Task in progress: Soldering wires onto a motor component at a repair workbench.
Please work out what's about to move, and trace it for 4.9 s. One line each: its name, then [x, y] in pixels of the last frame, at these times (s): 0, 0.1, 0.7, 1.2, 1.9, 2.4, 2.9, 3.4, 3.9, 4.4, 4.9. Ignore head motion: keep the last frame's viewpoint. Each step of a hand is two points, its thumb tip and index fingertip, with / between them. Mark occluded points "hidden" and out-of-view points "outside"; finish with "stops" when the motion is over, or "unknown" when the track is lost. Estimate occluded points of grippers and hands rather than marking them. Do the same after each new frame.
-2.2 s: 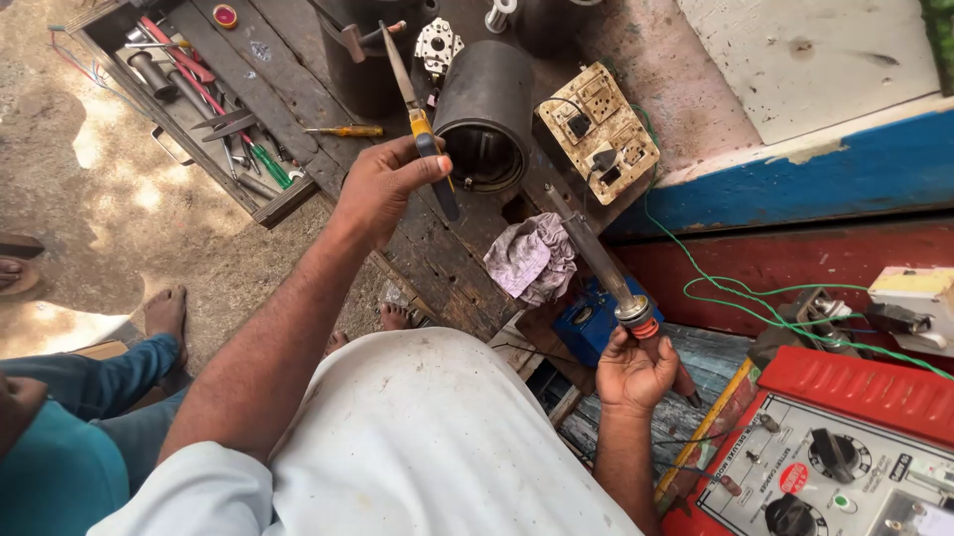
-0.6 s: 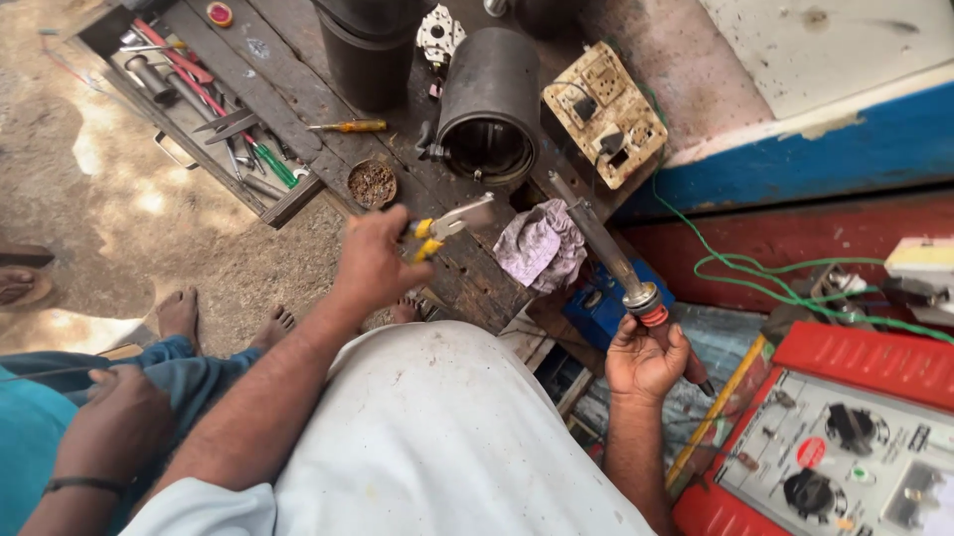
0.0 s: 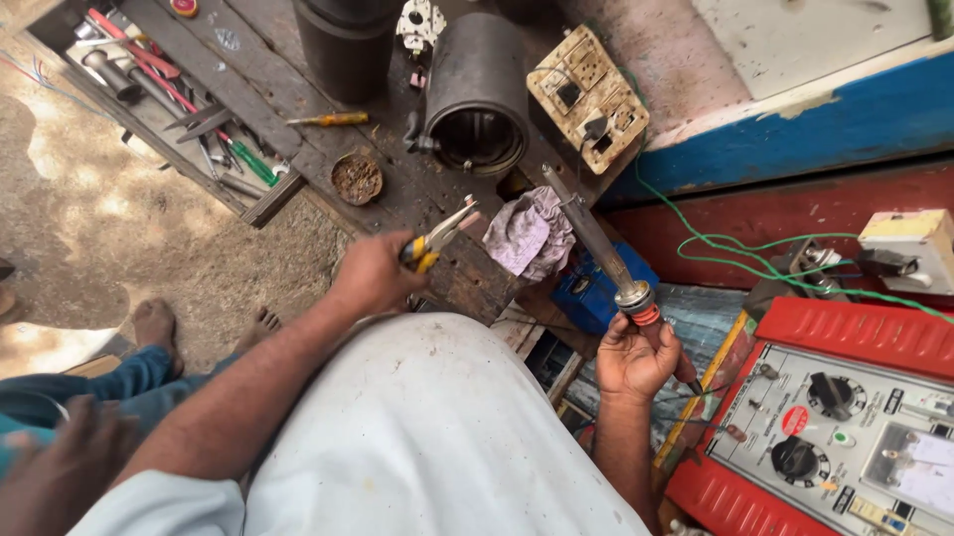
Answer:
yellow-handled needle-nose pliers: [429, 244] [431, 253] [448, 244] [466, 242] stops
red-handled soldering iron: [637, 301] [639, 298] [641, 289] [655, 290] [650, 302] [636, 287] [621, 240] [608, 218] [603, 208] [597, 202] [595, 180]
carbon brush with copper lead: [471, 217] [471, 221] [491, 208] [482, 175] [487, 177] [479, 181] [477, 189] stops
left hand: [430, 283]/[418, 268] [434, 295]/[417, 273] [451, 289]/[443, 271] [484, 264]/[477, 260] [476, 256]/[474, 259] [475, 254]/[477, 256] [474, 251]/[476, 250] [472, 252]/[473, 249] [472, 249]/[479, 253] [475, 252]/[475, 253] [474, 259]/[472, 257]
right hand: [671, 325]/[651, 305] [675, 323]/[651, 302] [676, 311]/[652, 291] [695, 313]/[666, 289] [694, 332]/[670, 306] [680, 318]/[658, 278] [661, 264]/[658, 226] [641, 237]/[640, 201] [633, 223]/[637, 189] [627, 218]/[631, 182] [620, 196]/[618, 158]

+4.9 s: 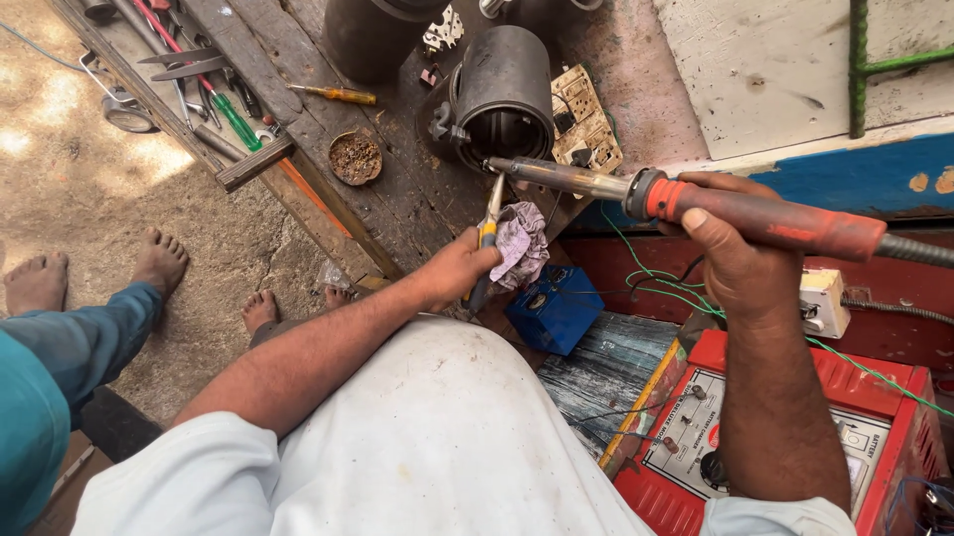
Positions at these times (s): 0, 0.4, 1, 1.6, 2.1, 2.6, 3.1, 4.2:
yellow-handled needle-nose pliers: [489, 231] [487, 250] [484, 257] [480, 262] [446, 235] [568, 11] [580, 24] [580, 5]
red-handled soldering iron: [662, 198] [651, 209] [660, 241] [663, 230] [665, 232] [660, 255] [643, 263] [650, 222]
carbon brush with copper lead: [510, 191] [520, 209] [518, 215] [517, 219] [512, 197] [566, 107] [608, 34] [613, 4]
grey cylindrical motor housing: [504, 98] [504, 98] [504, 98] [504, 98] [504, 98] [502, 117] [496, 119] [509, 111]
left hand: [498, 256]/[491, 254] [490, 279]/[480, 267] [488, 283]/[478, 281] [483, 290]/[473, 286] [441, 285]/[432, 261] [565, 38]/[550, 24] [556, 71]/[532, 39] [560, 46]/[539, 19]
right hand: [691, 217]/[684, 180] [683, 231]/[684, 196] [677, 272]/[682, 228] [683, 253]/[689, 215] [686, 260]/[688, 217] [676, 288]/[681, 243] [656, 292]/[661, 248] [664, 254]/[669, 210]

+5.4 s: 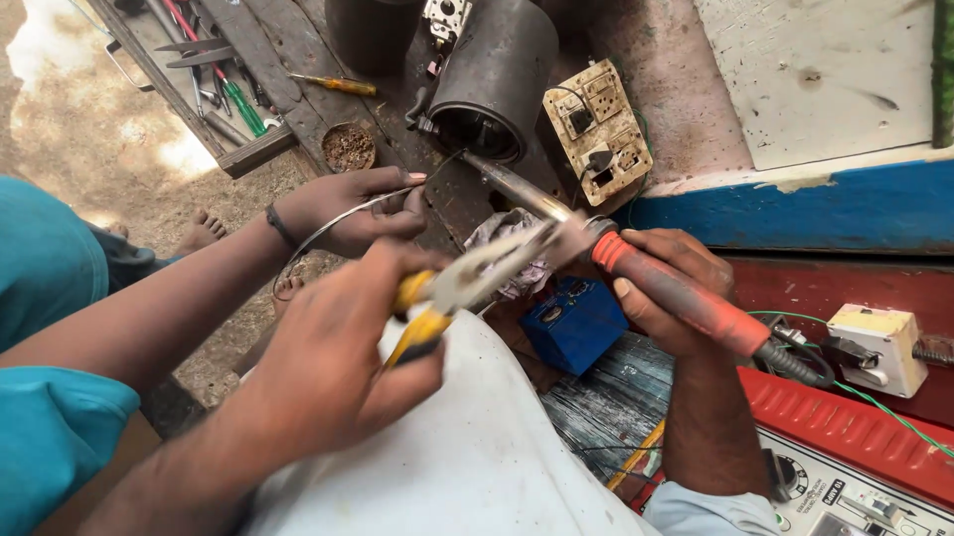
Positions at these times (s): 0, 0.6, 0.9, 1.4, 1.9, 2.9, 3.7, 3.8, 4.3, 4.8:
yellow-handled needle-nose pliers: [455, 290] [369, 333] [370, 331] [368, 325] stops
carbon brush with copper lead: [568, 238] [436, 276] [436, 273] [431, 259] stops
left hand: [437, 343]/[431, 270] [386, 374]/[363, 319] [388, 369]/[367, 321] [387, 361]/[374, 323] stops
right hand: [620, 280]/[630, 235] [622, 288]/[630, 238] [618, 292]/[629, 245] [613, 296]/[624, 248] [617, 302]/[626, 252] [620, 301]/[632, 255] [620, 304]/[635, 259] [617, 305]/[632, 260] [621, 303]/[642, 255] [624, 300]/[638, 252]

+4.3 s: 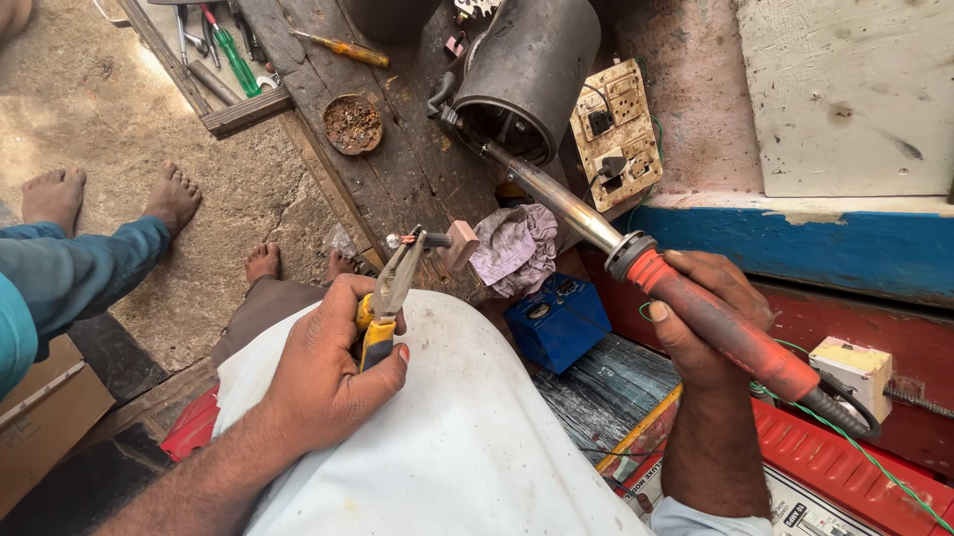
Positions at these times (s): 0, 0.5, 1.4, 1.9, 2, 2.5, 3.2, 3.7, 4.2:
yellow-handled needle-nose pliers: [383, 308] [383, 306] [386, 306] [383, 313] [383, 312] [384, 319] [382, 323] [355, 274] [368, 232]
red-handled soldering iron: [641, 265] [643, 263] [647, 273] [642, 280] [639, 280] [639, 289] [636, 292] [693, 332] [647, 319]
carbon brush with copper lead: [455, 241] [454, 241] [456, 242] [452, 248] [452, 247] [451, 254] [449, 256] [417, 198] [419, 166]
left hand: [400, 353]/[390, 310] [400, 354]/[392, 311] [402, 355]/[394, 312] [402, 358]/[391, 320] [401, 358]/[391, 319] [401, 361]/[395, 323] [400, 366]/[394, 327] [382, 321]/[367, 289] [381, 272]/[365, 242]
right hand: [650, 306]/[676, 257] [655, 304]/[674, 255] [658, 313]/[677, 264] [652, 317]/[670, 271] [650, 319]/[671, 272] [649, 328]/[667, 285] [643, 331]/[665, 285] [708, 387]/[734, 339] [663, 365]/[682, 328]

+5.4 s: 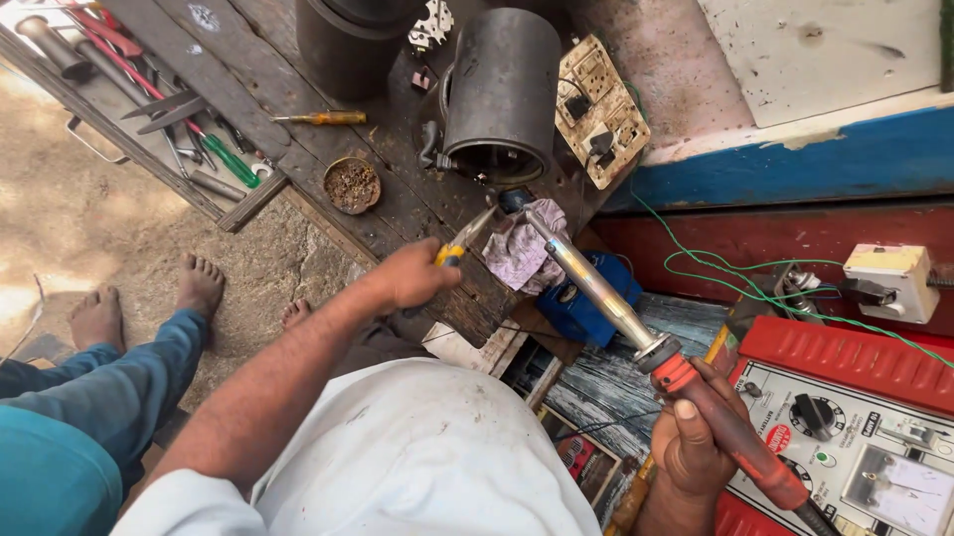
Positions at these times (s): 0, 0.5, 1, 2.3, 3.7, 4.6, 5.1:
yellow-handled needle-nose pliers: [456, 247] [447, 233] [436, 227] [436, 218] [428, 215] [326, 270] [170, 389]
red-handled soldering iron: [663, 362] [656, 369] [656, 374] [657, 376] [662, 378] [630, 346] [594, 307]
carbon brush with copper lead: [502, 219] [505, 203] [498, 203] [496, 205] [490, 200] [361, 244] [190, 330]
left hand: [456, 276]/[441, 263] [450, 256]/[450, 261] [435, 245]/[434, 253] [434, 242]/[432, 244] [425, 237]/[425, 240] [329, 296]/[323, 295] [191, 406]/[192, 408]
right hand: [686, 407]/[695, 367] [678, 411]/[685, 371] [679, 418]/[685, 380] [678, 418]/[687, 382] [683, 421]/[692, 386] [650, 379]/[655, 342] [622, 334]/[618, 304]

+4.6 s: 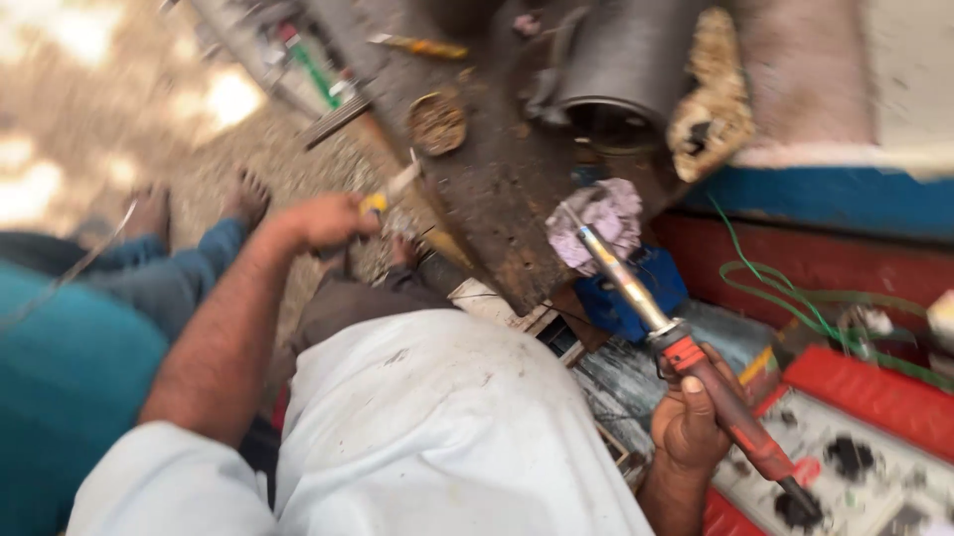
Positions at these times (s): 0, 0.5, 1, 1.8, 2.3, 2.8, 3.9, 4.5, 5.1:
yellow-handled needle-nose pliers: [377, 203] [201, 285] [186, 330] [186, 350] [201, 348] [258, 387] [263, 354] [510, 233] [536, 212]
red-handled soldering iron: [677, 345] [649, 299] [646, 273] [641, 250] [640, 249] [640, 249] [665, 309] [774, 364] [760, 362]
carbon brush with copper lead: [417, 185] [232, 230] [204, 273] [196, 296] [212, 292] [262, 339] hidden [574, 184] [583, 167]
left hand: [376, 230]/[367, 228] [219, 306]/[218, 309] [200, 346]/[194, 353] [207, 370]/[204, 372] [220, 363]/[213, 366] [275, 392]/[279, 396] [263, 337]/[268, 339] [512, 263]/[506, 260] [543, 233]/[545, 237]
right hand: [692, 381]/[704, 347] [676, 330]/[675, 301] [682, 299]/[675, 262] [679, 277]/[675, 242] [676, 278]/[673, 241] [676, 275]/[670, 241] [692, 344]/[693, 299] [804, 412]/[799, 367] [786, 419]/[789, 368]

